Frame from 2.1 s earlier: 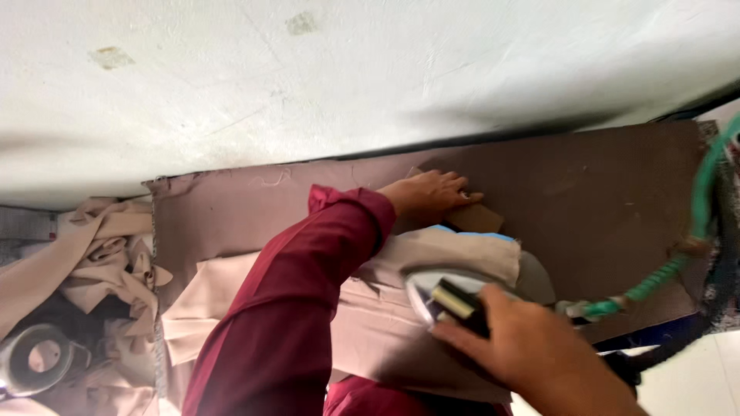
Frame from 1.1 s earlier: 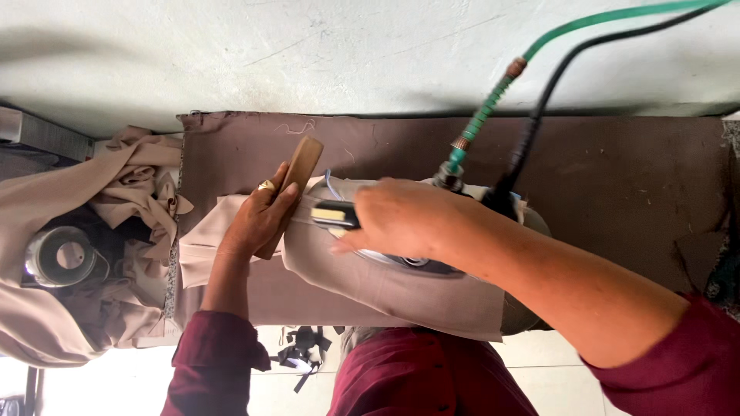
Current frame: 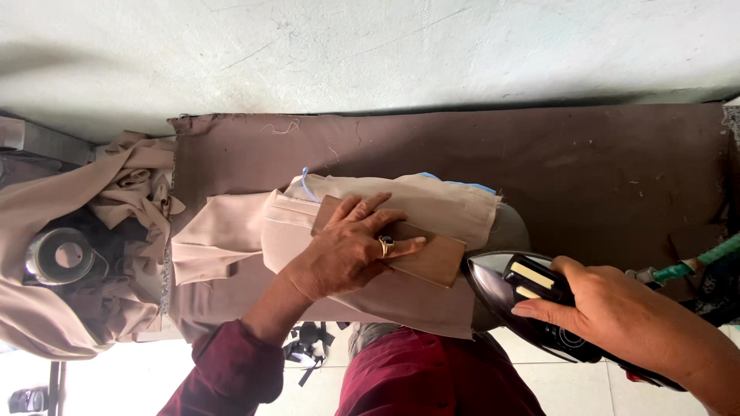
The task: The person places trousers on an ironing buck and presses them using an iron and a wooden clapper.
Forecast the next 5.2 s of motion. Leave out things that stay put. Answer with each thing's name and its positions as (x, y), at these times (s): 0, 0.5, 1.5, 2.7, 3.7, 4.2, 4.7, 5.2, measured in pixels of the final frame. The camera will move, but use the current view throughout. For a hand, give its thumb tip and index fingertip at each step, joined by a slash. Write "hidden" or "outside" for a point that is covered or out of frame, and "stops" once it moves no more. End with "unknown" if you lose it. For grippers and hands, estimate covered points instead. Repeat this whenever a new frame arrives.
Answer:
steam iron with black handle: (549, 303) (611, 288) (340, 221) (535, 290) (600, 175) stops
wooden clapper block: (390, 242) (464, 275) (256, 220) (358, 240) (436, 255) (403, 246) (368, 241) (528, 214)
left hand: (391, 264)/(422, 245) (455, 300)/(498, 292) (260, 218)/(248, 195) (371, 259)/(392, 242) (457, 329)/(465, 224) (375, 252)/(376, 213) (278, 264)/(264, 241) (425, 323)/(441, 306)
right hand: (519, 310)/(548, 293) (604, 282)/(628, 279) (274, 223)/(320, 205) (510, 299)/(540, 285) (604, 192)/(623, 193) (429, 288)/(428, 249) (375, 266)/(363, 238) (534, 254)/(531, 225)

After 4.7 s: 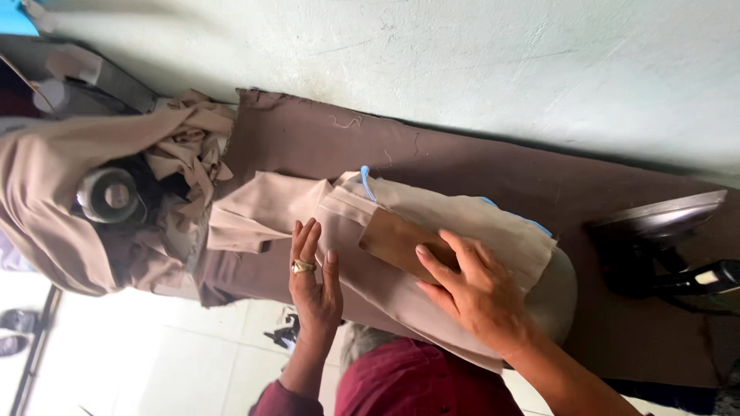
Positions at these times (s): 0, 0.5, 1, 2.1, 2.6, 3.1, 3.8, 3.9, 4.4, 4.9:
steam iron with black handle: (657, 245) (657, 245) (657, 245) (657, 245) (657, 245) (657, 245) (606, 313) (573, 320) (494, 259) (444, 238)
wooden clapper block: (422, 251) (569, 258) hidden (595, 290) (595, 290) (595, 290) hidden hidden hidden hidden
beige trousers: (387, 248) (387, 248) (431, 256) (419, 256) (415, 254) (409, 257) stops
left hand: (331, 252)/(321, 226) (462, 345)/(482, 332) (515, 378)/(518, 369) (326, 230)/(308, 208) (304, 192)/(303, 191) (432, 284)/(445, 235) (429, 281)/(437, 255) (428, 278)/(437, 253) (357, 202)/(356, 173) (356, 243)/(314, 204)
right hand: (424, 277)/(424, 248) (568, 300)/(571, 270) (585, 264)/(589, 259) (495, 363)/(551, 288) (481, 347)/(527, 274) (594, 321)/(664, 295) (616, 309)/(648, 292) (557, 324)/(603, 314) (443, 257)/(489, 235) (379, 228)/(426, 207)

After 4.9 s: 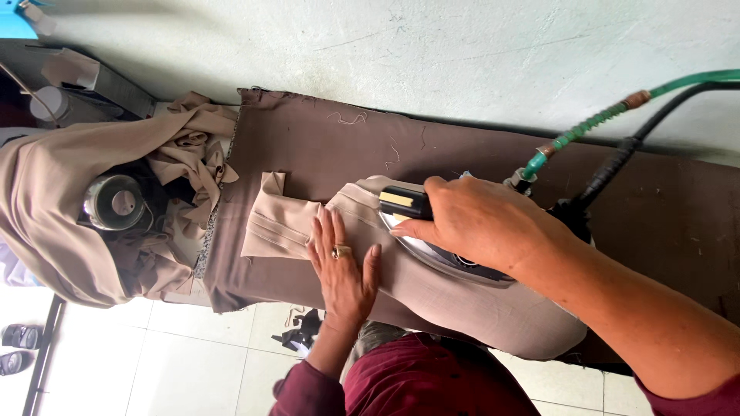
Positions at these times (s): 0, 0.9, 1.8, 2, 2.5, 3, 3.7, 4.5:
steam iron with black handle: (462, 237) (554, 287) (522, 241) (498, 246) (401, 232) (568, 290) (610, 328) (488, 246)
left hand: (373, 246)/(329, 209) (487, 337)/(481, 308) (446, 296)/(419, 251) (451, 327)/(429, 294) (479, 368)/(484, 342) (502, 377)/(511, 356) (494, 325)/(479, 264) (347, 193)/(344, 194)
right hand: (399, 229)/(444, 207) (523, 307)/(577, 282) (477, 218)/(522, 225) (451, 251)/(494, 229) (342, 251)/(375, 220) (547, 308)/(579, 291) (589, 346)/(618, 321) (438, 247)/(472, 199)

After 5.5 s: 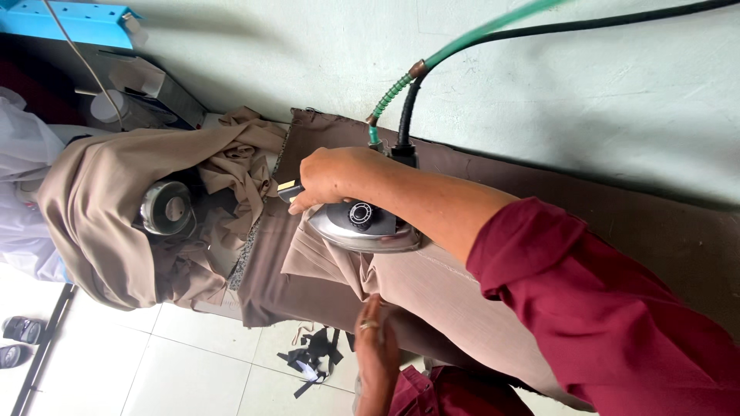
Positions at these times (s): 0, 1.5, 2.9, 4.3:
steam iron with black handle: (358, 214) (616, 352) (733, 284) (733, 284)
wooden clapper block: hidden hidden (607, 277) (453, 250)
left hand: (386, 320)/(381, 300) (418, 299)/(410, 280) (415, 301)/(420, 289) (355, 218)/(361, 214)
right hand: (289, 212)/(334, 199) (616, 369)/(656, 354) (618, 293)/(616, 292) (428, 273)/(419, 241)

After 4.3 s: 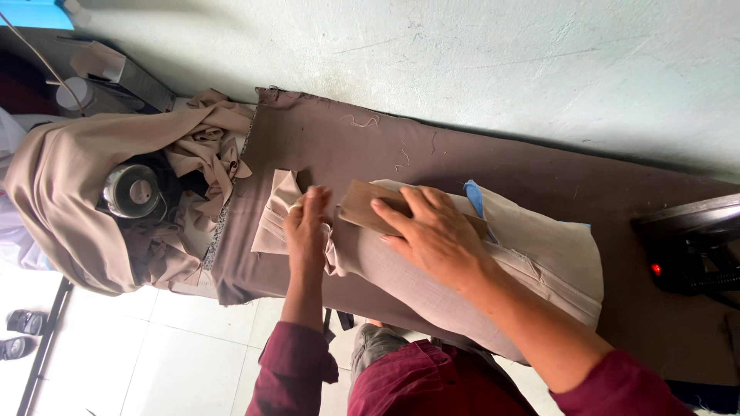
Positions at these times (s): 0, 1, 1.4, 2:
wooden clapper block: (410, 215) (637, 306) (643, 316) (643, 316)
beige trousers: (445, 266) (445, 266) (447, 264) (423, 261)
left hand: (317, 189)/(325, 186) (425, 196)/(422, 174) (359, 187)/(350, 224) (250, 217)/(244, 217)
right hand: (388, 238)/(377, 208) (616, 310)/(641, 288) (605, 315)/(554, 319) (586, 356)/(572, 324)

